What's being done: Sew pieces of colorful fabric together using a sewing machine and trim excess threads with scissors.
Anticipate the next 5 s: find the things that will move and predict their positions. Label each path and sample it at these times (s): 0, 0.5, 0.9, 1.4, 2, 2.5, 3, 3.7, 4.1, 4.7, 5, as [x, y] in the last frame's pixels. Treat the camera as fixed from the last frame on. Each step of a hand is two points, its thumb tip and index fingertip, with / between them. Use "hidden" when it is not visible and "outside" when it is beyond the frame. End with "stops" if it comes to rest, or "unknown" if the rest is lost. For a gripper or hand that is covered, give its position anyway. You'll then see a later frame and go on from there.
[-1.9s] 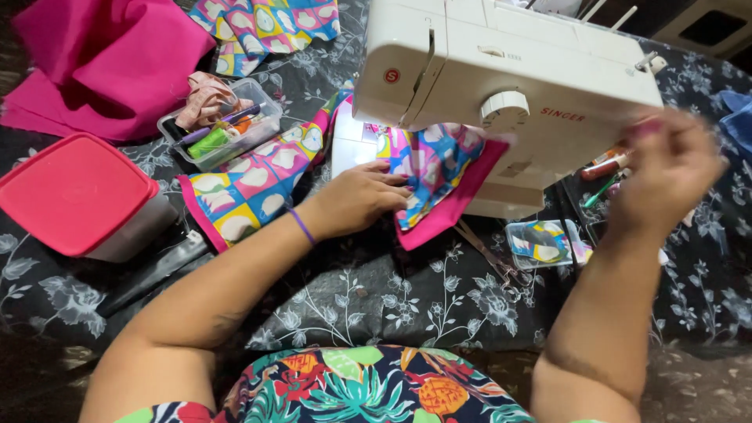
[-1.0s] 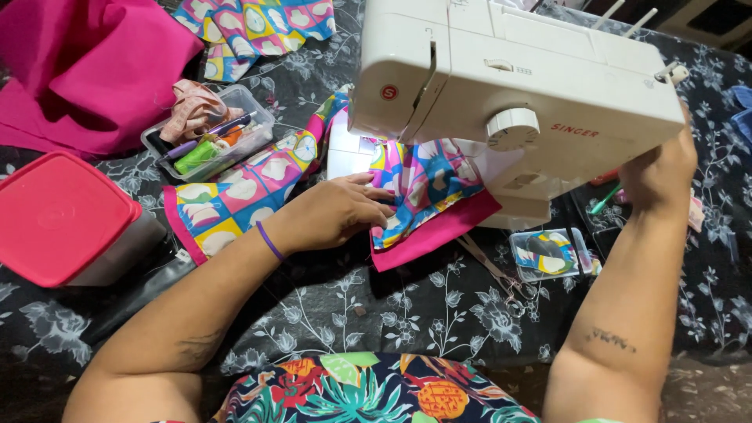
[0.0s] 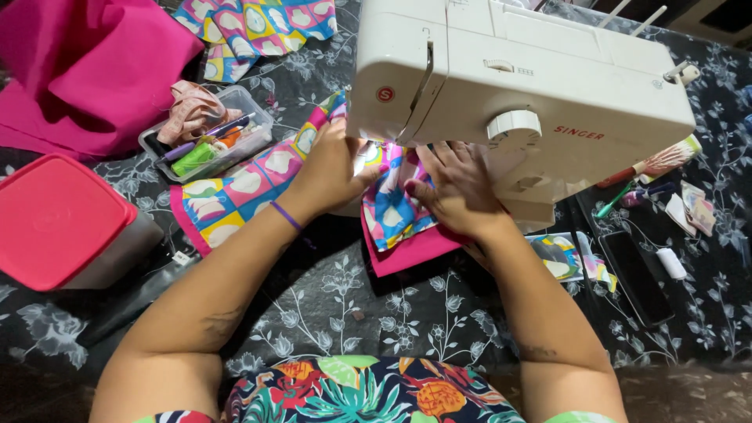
colorful patterned garment with pink trim: [399, 202] [412, 201] [412, 209] [412, 211] [417, 214] [420, 219] [424, 219] [452, 215] [462, 214] [446, 214] [446, 205]
left hand: [385, 170]/[358, 144] [399, 182]/[388, 130] [403, 193]/[392, 139] [384, 176]/[384, 168] [392, 187]/[386, 191] [384, 186]/[384, 182] [393, 188]/[388, 182] [404, 175]/[406, 185] [412, 181]/[414, 197] [394, 246]/[398, 242] [395, 250]/[399, 240]
right hand: [407, 182]/[419, 147] [418, 230]/[455, 187] [403, 193]/[397, 177] [397, 202]/[391, 178] [402, 217]/[396, 202] [406, 203]/[403, 184] [397, 211]/[397, 197] [409, 273]/[407, 275] [421, 279]/[420, 278] [394, 281]/[393, 283] [389, 277]/[390, 277]

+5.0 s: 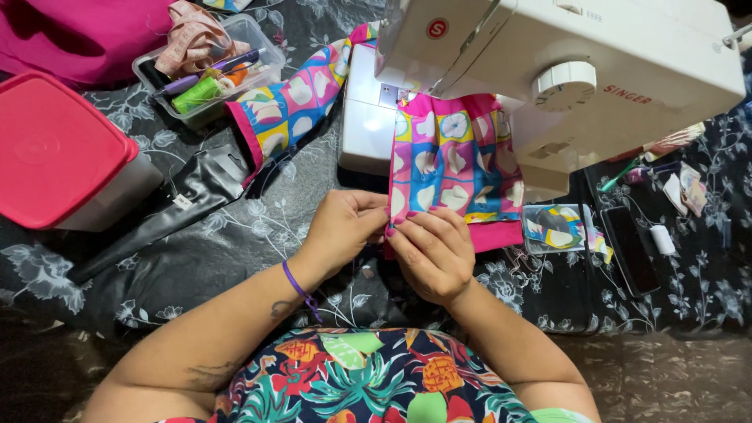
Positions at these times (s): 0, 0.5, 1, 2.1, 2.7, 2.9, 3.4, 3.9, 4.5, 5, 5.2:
colorful patterned garment with pink trim: [454, 167] [455, 160] [441, 168] [432, 171] [435, 170] [429, 164] [430, 161] [433, 160] [438, 172] [469, 150] [469, 144]
left hand: [394, 212]/[397, 203] [392, 213]/[399, 207] [390, 210]/[389, 204] [392, 195]/[391, 190] [392, 197]/[390, 194] [389, 194]/[388, 191] [390, 186]/[386, 184] [410, 129]/[376, 59] [416, 135]/[389, 73] [393, 127]/[378, 109] [385, 165]/[378, 171]
right hand: [392, 238]/[392, 238] [389, 238]/[386, 237] [409, 149]/[400, 112] [414, 113]/[446, 132] [465, 104]/[467, 117] [449, 104]/[452, 116] [447, 110]/[450, 122] [452, 111]/[456, 122] [460, 125]/[465, 134] [416, 210]/[416, 198] [395, 196]/[397, 190]

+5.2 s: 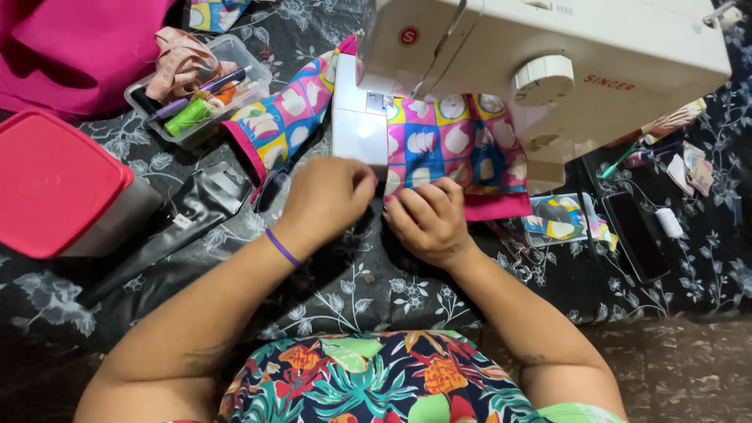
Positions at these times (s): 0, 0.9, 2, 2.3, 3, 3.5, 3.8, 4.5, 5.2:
colorful patterned garment with pink trim: [454, 150] [458, 152] [454, 141] [455, 140] [462, 139] [457, 133] [459, 133] [458, 125] [460, 125]
left hand: [375, 176]/[370, 182] [401, 200]/[407, 193] [390, 185]/[393, 187] [390, 183]/[393, 185] [390, 174]/[395, 173] [393, 162]/[398, 163] [398, 161]/[401, 163] [395, 159]/[400, 165] [389, 157]/[395, 144]
right hand: [386, 207]/[387, 201] [393, 218]/[395, 219] [391, 170]/[404, 119] [390, 176]/[405, 117] [393, 175]/[406, 111] [381, 214]/[391, 175] [395, 179]/[392, 172] [396, 158]/[396, 158] [396, 160]/[396, 156]

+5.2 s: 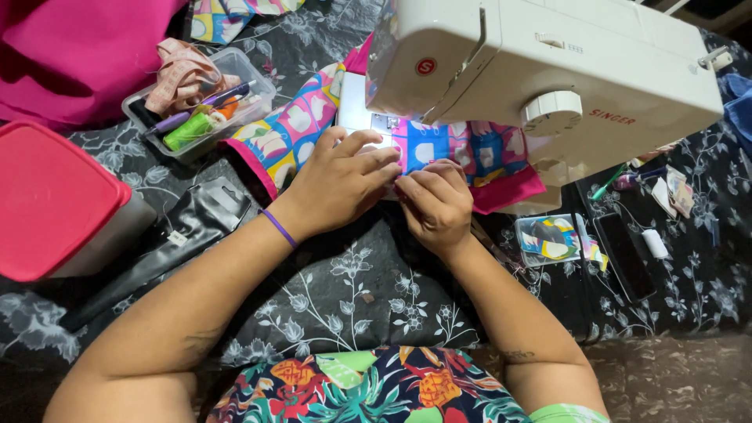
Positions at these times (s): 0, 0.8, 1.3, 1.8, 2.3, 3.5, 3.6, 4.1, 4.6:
left hand: [389, 180]/[396, 168] [386, 162]/[386, 168] [397, 154]/[397, 163] [399, 176]/[392, 182] stops
right hand: [397, 185]/[397, 180] [396, 180]/[394, 181] [394, 184]/[394, 184] [399, 185]/[403, 176] [399, 187]/[401, 180] [390, 194]/[403, 165] [389, 194]/[402, 164] [389, 198]/[405, 157] [385, 204]/[404, 147]

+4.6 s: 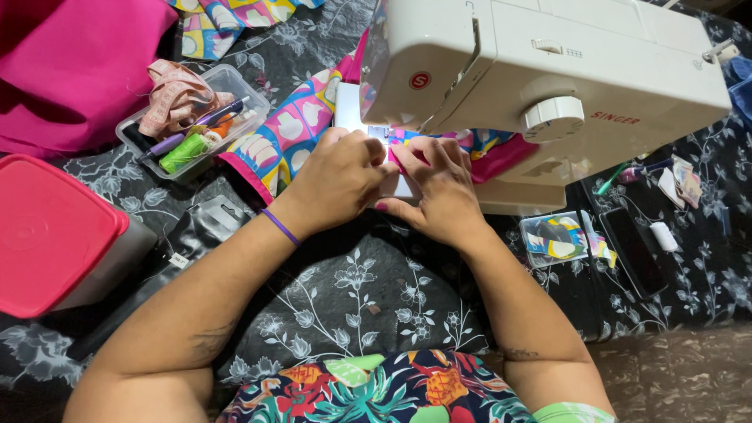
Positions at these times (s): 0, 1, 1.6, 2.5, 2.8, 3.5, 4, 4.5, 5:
colorful patterned garment with pink trim: [464, 143] [448, 143] [446, 142] [422, 140] [419, 140] [447, 124] [436, 139] [419, 170] [377, 175]
left hand: [385, 178]/[380, 175] [380, 172]/[392, 151] [380, 174]/[391, 156] [376, 167]/[386, 148] [374, 170]/[384, 149] [442, 196]/[457, 142] [440, 203]/[455, 190] [413, 218]/[421, 212] [333, 220]/[348, 231]
right hand: [378, 208]/[395, 148] [522, 186]/[541, 176] [518, 193]/[547, 175] [439, 104]/[444, 105] [439, 114]/[445, 120] [737, 92]/[740, 66] [686, 49]/[686, 27] [657, 64]/[665, 35] [651, 75]/[663, 37]

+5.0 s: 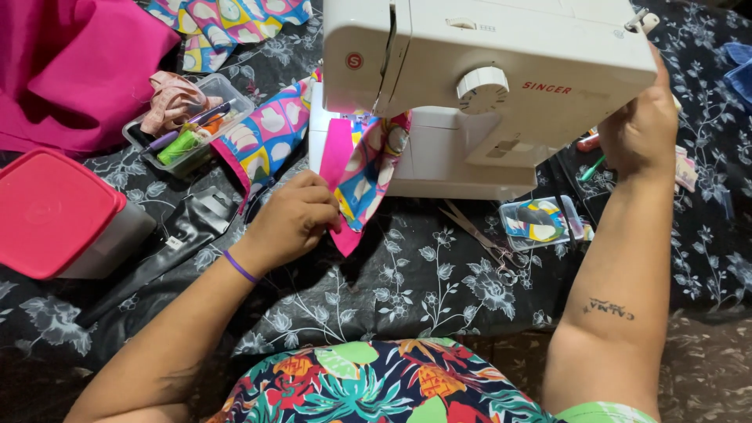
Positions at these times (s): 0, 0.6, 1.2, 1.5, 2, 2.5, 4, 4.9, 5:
colorful patterned garment with pink trim: [364, 174] [373, 210] [366, 207] [370, 204] [366, 223] [380, 222] [378, 255] [374, 242] [372, 245]
metal scissors: [482, 239] [482, 239] [482, 239] [482, 239] [482, 239] [482, 239] [485, 229] [490, 268] [497, 266]
left hand: [324, 217]/[338, 227] [362, 288]/[350, 301] [284, 222]/[296, 210] [333, 190]/[322, 169] [332, 177]/[339, 172] [354, 174]/[343, 191] [332, 245]/[335, 210] [338, 229]/[341, 195] [337, 230]/[341, 195]
right hand: [621, 64]/[631, 28] [661, 26]/[620, 54] [423, 153]/[411, 133] [401, 146]/[401, 136] [430, 271]/[428, 267] [662, 59]/[656, 25] [512, 257]/[497, 239] [522, 321]/[516, 278] [540, 321]/[531, 280]

